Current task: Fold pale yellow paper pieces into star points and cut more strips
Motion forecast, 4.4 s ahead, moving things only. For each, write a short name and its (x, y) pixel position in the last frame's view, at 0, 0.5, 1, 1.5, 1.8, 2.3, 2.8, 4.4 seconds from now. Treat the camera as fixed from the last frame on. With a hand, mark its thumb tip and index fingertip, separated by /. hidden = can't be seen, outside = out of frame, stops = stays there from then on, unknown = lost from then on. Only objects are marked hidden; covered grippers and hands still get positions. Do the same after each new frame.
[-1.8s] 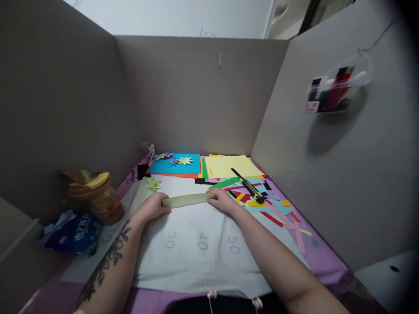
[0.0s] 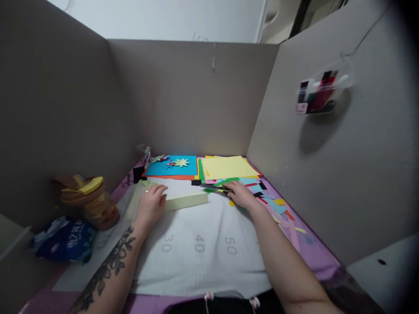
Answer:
black and yellow utility knife: (221, 189) (226, 200) (224, 202) (223, 205) (222, 207) (220, 207) (217, 203) (200, 213)
left hand: (166, 197)/(170, 190) (195, 225)/(200, 207) (198, 220)/(202, 205) unknown
right hand: (230, 192)/(223, 184) (235, 200)/(223, 193) (233, 202)/(220, 196) (235, 207)/(223, 201) (231, 208)/(219, 202) (230, 208)/(219, 202) (225, 203)/(214, 199) (210, 213)/(200, 208)

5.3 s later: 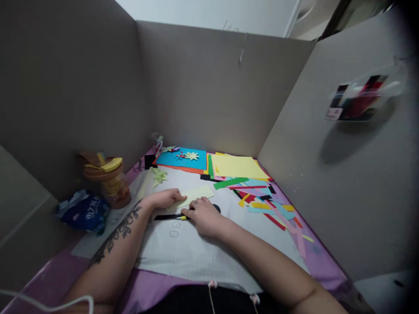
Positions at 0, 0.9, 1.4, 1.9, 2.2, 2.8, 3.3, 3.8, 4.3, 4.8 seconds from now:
black and yellow utility knife: (180, 217) (221, 188) (221, 189) (221, 189) (227, 188) (229, 194) (225, 194) (224, 191) (224, 196) (224, 197)
left hand: (182, 202)/(185, 204) (186, 208)/(188, 191) (175, 188)/(176, 176) (183, 192)/(183, 195) (190, 208)/(193, 189) (186, 192)/(189, 189) (186, 201)/(184, 192) (183, 193)/(183, 195) (191, 208)/(198, 193) (192, 199)/(195, 193)
right hand: (193, 220)/(183, 213) (231, 192)/(224, 184) (230, 193)/(224, 185) (230, 193)/(223, 185) (237, 193)/(229, 184) (239, 196)/(228, 189) (232, 195)/(222, 189) (230, 193)/(222, 186) (230, 197)/(221, 190) (232, 198)/(223, 192)

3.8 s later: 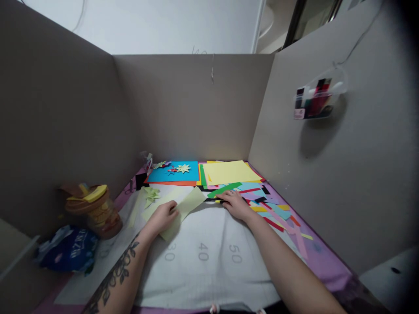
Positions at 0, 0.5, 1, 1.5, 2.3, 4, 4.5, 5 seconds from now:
black and yellow utility knife: (219, 201) (219, 206) (220, 207) (218, 208) (217, 213) (185, 239) (220, 200) (229, 204)
folded pale yellow paper: (184, 210) (191, 215) (190, 210) (192, 209) (189, 211) hidden (186, 216) (190, 213)
left hand: (176, 211)/(177, 212) (187, 225)/(192, 208) (187, 215)/(189, 208) (189, 214)/(192, 204) (181, 213)/(185, 210) unknown
right hand: (225, 203)/(216, 196) (226, 206)/(215, 201) (228, 207)/(218, 202) (224, 208)/(214, 204) (227, 213)/(216, 209) (196, 238)/(184, 236) (230, 203)/(220, 196) (239, 206)/(228, 199)

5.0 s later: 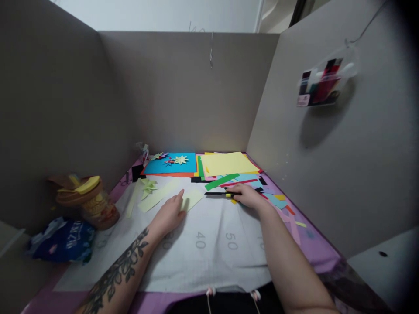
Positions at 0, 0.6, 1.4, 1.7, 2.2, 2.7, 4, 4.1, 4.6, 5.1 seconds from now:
black and yellow utility knife: (226, 194) (224, 196) (211, 199) (208, 195) (214, 192) (215, 199) (217, 204) (218, 205) (216, 210) (217, 208)
pale yellow paper strip: (178, 191) (172, 192) (172, 192) (172, 192) (182, 186) (168, 194) stops
left hand: (183, 212)/(183, 191) (187, 216)/(185, 193) (182, 209)/(174, 197) (180, 206)/(174, 195) (174, 203)/(182, 200) (188, 213)/(188, 196) (187, 204)/(190, 194) unknown
right hand: (236, 196)/(225, 190) (234, 198)/(223, 192) (216, 200)/(207, 195) (214, 197)/(205, 191) (221, 194)/(212, 188) (222, 199)/(212, 195) (224, 205)/(214, 202) (227, 207)/(216, 203) stops

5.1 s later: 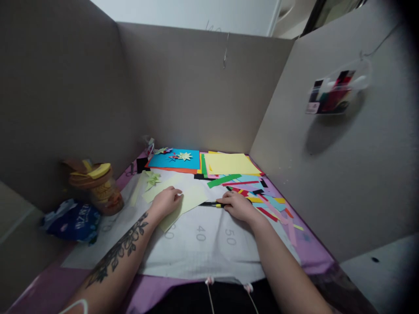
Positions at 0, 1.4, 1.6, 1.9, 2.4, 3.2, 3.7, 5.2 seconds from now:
black and yellow utility knife: (218, 205) (177, 225) (174, 238) (212, 181) (216, 186) stops
folded pale yellow paper: (187, 203) (181, 210) (181, 209) (183, 206) (189, 205) (189, 205) (191, 204) (193, 205)
pale yellow paper strip: hidden hidden hidden hidden (188, 190) (186, 190) (180, 187) (178, 186)
left hand: (179, 195)/(182, 194) (186, 205)/(181, 210) (185, 204)/(182, 209) (183, 203)/(182, 200) (183, 211)/(184, 187) (179, 206)/(175, 194) (186, 214)/(185, 194) (187, 208)/(185, 197)
right hand: (227, 206)/(216, 201) (186, 227)/(177, 223) (188, 234)/(175, 233) (222, 190)/(212, 182) (224, 190)/(218, 184) stops

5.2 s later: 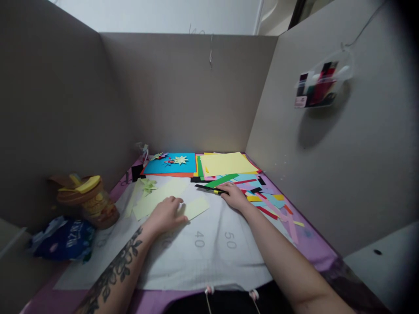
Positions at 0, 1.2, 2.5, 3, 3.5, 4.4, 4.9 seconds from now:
black and yellow utility knife: (214, 190) (219, 202) (219, 204) stops
folded pale yellow paper: (190, 210) (191, 209) (191, 212) (190, 207) (190, 208) (183, 210) (179, 218)
left hand: (184, 214)/(182, 202) (185, 209)/(188, 208) (191, 222)/(192, 199) (186, 206)/(185, 196) (189, 207)/(195, 205) (173, 205)/(171, 203) (173, 212)/(169, 208)
right hand: (223, 194)/(215, 187) (229, 204)/(219, 198) (226, 204)/(216, 200) (225, 203)/(215, 199) (223, 208)/(212, 204) (226, 207)/(215, 203) (224, 203)/(214, 200)

